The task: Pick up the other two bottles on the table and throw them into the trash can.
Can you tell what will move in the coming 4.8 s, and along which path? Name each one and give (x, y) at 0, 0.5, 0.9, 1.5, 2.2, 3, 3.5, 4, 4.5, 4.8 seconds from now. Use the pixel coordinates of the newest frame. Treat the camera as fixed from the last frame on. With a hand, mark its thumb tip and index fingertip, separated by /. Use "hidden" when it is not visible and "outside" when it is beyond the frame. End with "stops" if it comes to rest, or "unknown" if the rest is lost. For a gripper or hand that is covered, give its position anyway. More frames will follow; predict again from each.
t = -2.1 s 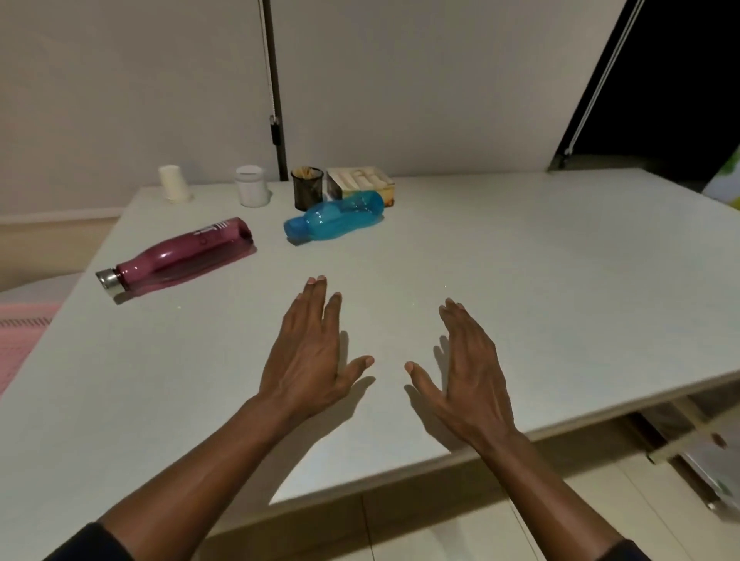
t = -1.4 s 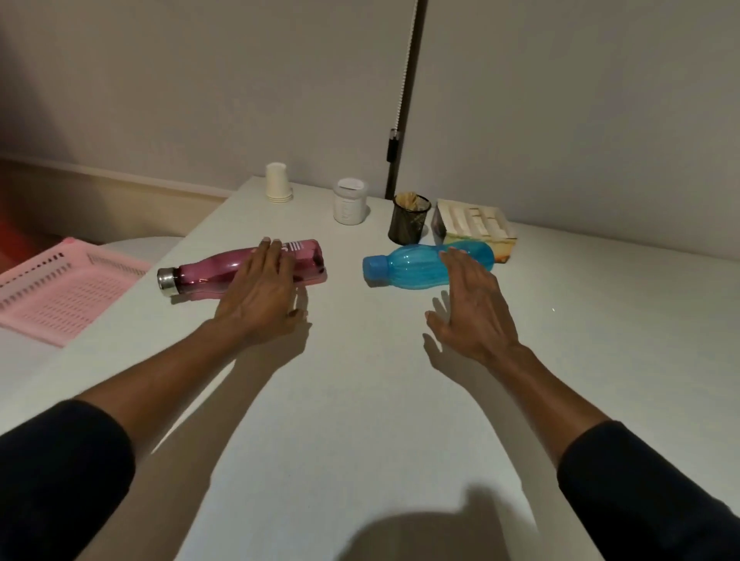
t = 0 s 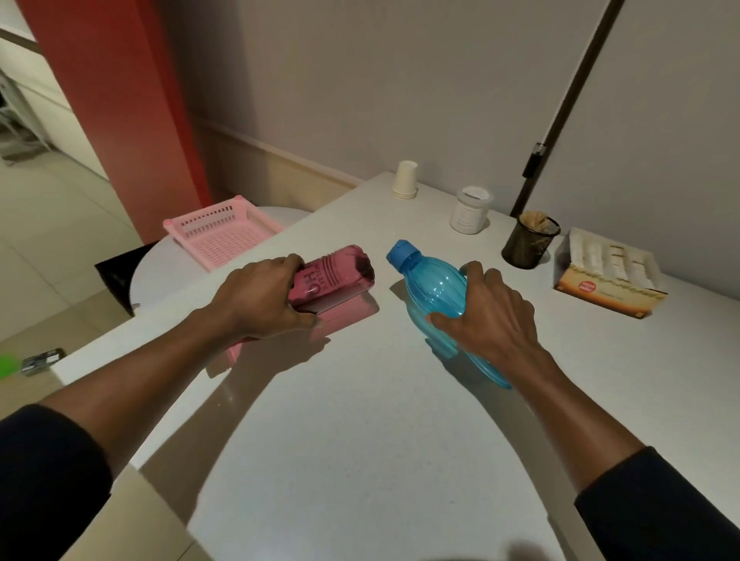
pink bottle with steel cap: (298, 289) (39, 372) outside outside outside outside (8, 252) (74, 244) (110, 250) (127, 250)
blue plastic bottle: (447, 303) (219, 362) (58, 462) (77, 461) (67, 407) (96, 333) (126, 300) (149, 298) (172, 295) (184, 293)
left hand: (325, 317)/(308, 277) (33, 434)/(10, 363) outside outside outside outside (22, 246)/(6, 245) (87, 239)/(79, 241) (121, 244)/(112, 247) (137, 244)/(124, 249)
right hand: (431, 316)/(466, 275) (122, 406)/(195, 328) outside outside/(32, 420) outside/(22, 357) (15, 284)/(53, 281) (67, 244)/(92, 244) (98, 236)/(122, 239) (121, 239)/(146, 240) (131, 243)/(159, 247)

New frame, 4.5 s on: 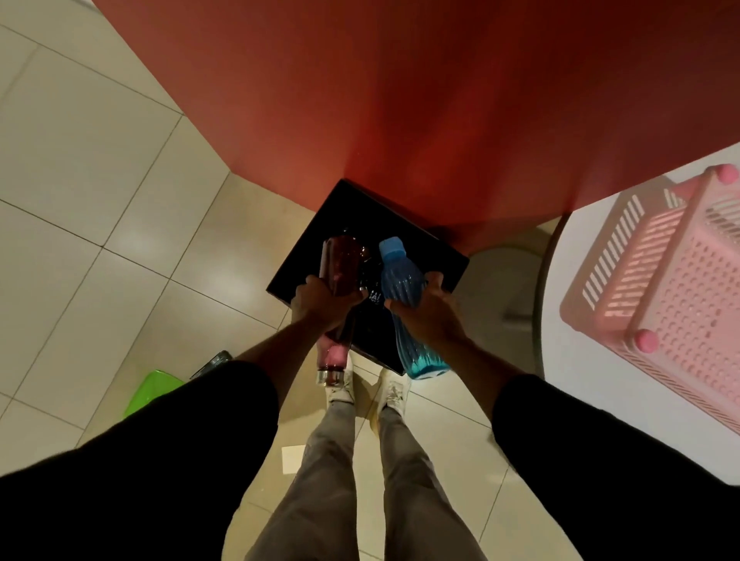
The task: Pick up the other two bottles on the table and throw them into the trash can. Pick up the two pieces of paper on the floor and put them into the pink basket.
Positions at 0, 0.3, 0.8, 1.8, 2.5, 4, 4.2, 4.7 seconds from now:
pink bottle with steel cap: (338, 303) (340, 274) hidden hidden hidden hidden hidden hidden
blue plastic bottle: (407, 304) (396, 278) (372, 275) stops
left hand: (361, 292)/(323, 286) (367, 267)/(323, 265) (372, 343)/(341, 301) (381, 471)/(323, 421) outside outside outside (218, 535)/(209, 517)
right hand: (383, 300)/(420, 281) (377, 283)/(415, 266) (384, 330)/(410, 292) (392, 439)/(402, 362) outside/(329, 520) outside outside (293, 492)/(292, 469)

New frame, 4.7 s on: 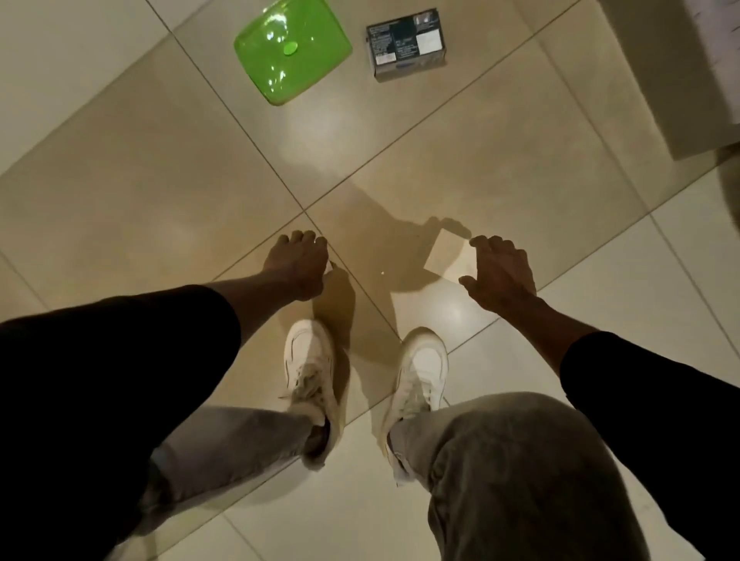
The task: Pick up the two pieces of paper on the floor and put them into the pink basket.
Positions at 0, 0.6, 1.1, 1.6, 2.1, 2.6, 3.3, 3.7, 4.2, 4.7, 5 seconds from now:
small white paper note: (318, 264) (321, 267) (322, 272) (364, 479) hidden hidden hidden hidden hidden hidden hidden
tan paper piece: (451, 257) (440, 257) (450, 266) (639, 543) hidden hidden hidden hidden hidden hidden hidden
left hand: (320, 280)/(315, 247) (313, 274)/(306, 251) (325, 286)/(314, 277) (341, 502)/(290, 536) unknown
right hand: (462, 284)/(479, 249) (448, 278)/(464, 247) (463, 274)/(474, 270) outside unknown

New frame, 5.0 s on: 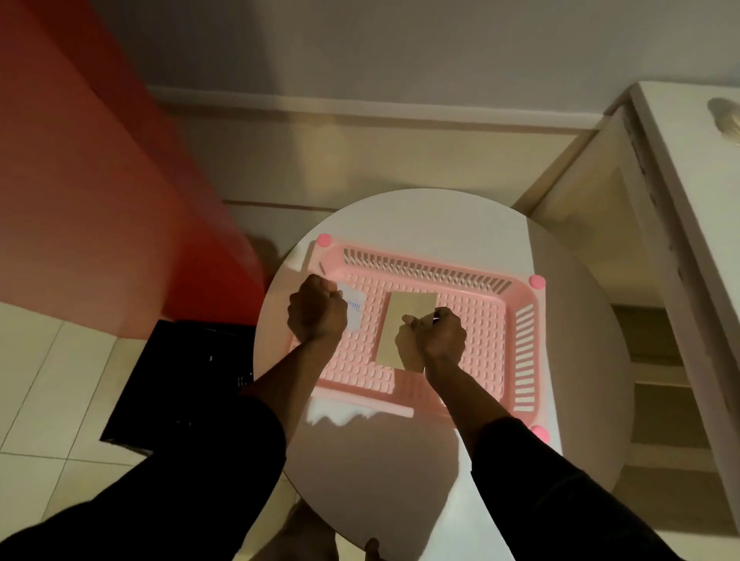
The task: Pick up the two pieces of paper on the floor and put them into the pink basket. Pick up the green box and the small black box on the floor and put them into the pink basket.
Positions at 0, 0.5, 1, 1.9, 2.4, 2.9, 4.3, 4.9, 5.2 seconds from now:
small white paper note: (350, 307) (360, 278) (348, 290) stops
tan paper piece: (405, 329) (388, 303) stops
left hand: (337, 287)/(332, 289) (354, 287)/(338, 266) (375, 320)/(350, 302) (328, 402)/(291, 369) outside outside outside outside outside
right hand: (410, 314)/(422, 319) (391, 294)/(418, 292) (377, 330)/(388, 318) (337, 386)/(358, 351) outside/(226, 519) outside outside outside (124, 558)/(105, 541)

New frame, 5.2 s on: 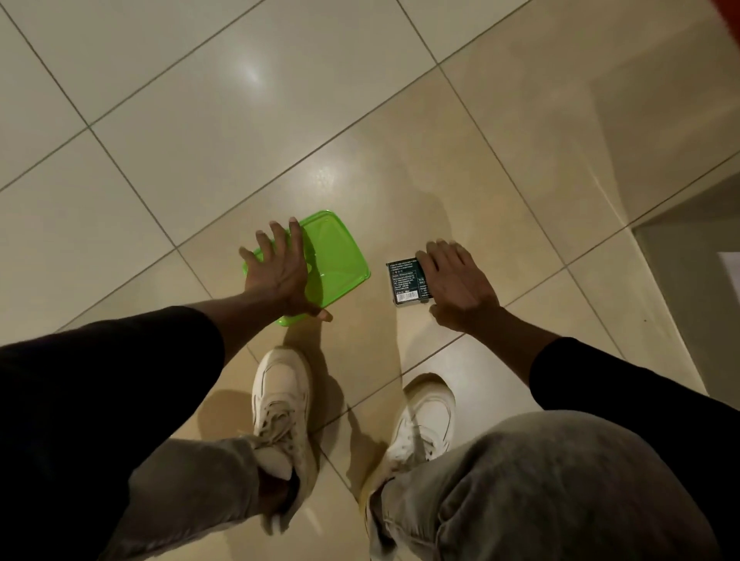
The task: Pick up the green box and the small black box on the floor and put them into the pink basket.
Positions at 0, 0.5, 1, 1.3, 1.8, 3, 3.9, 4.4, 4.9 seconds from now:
green plastic box: (310, 265) (312, 269) (287, 321) (260, 467) hidden hidden hidden hidden hidden
small black box: (414, 280) (412, 279) (474, 328) outside hidden hidden hidden hidden hidden
left hand: (332, 322)/(289, 223) (335, 321)/(301, 232) (318, 416)/(276, 253) outside/(181, 249) unknown
right hand: (440, 311)/(430, 258) (433, 300)/(428, 262) (488, 396)/(530, 297) outside unknown

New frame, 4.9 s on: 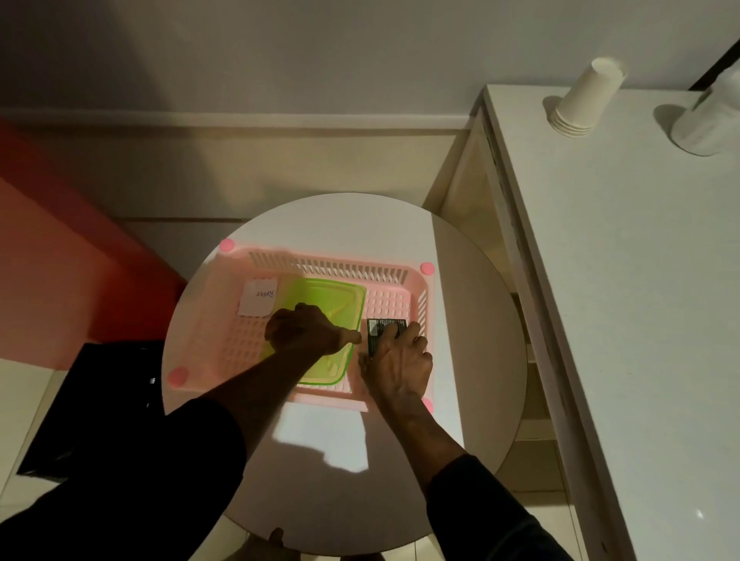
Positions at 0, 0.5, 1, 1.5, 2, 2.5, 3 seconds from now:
green plastic box: (320, 329) (334, 325) (341, 327) stops
small black box: (387, 338) (395, 336) (396, 337) (398, 335) (399, 313) stops
left hand: (368, 335)/(300, 322) (383, 331)/(319, 321) (382, 331)/(320, 321) (359, 349)/(333, 329) (356, 349)/(336, 331) (354, 355)/(331, 319) (335, 409)/(310, 364)
right hand: (364, 353)/(394, 342) (382, 365)/(393, 364) (404, 361)/(403, 367) (389, 373)/(394, 372) (392, 345)/(396, 345) (383, 355)/(392, 335) (367, 401)/(385, 370)

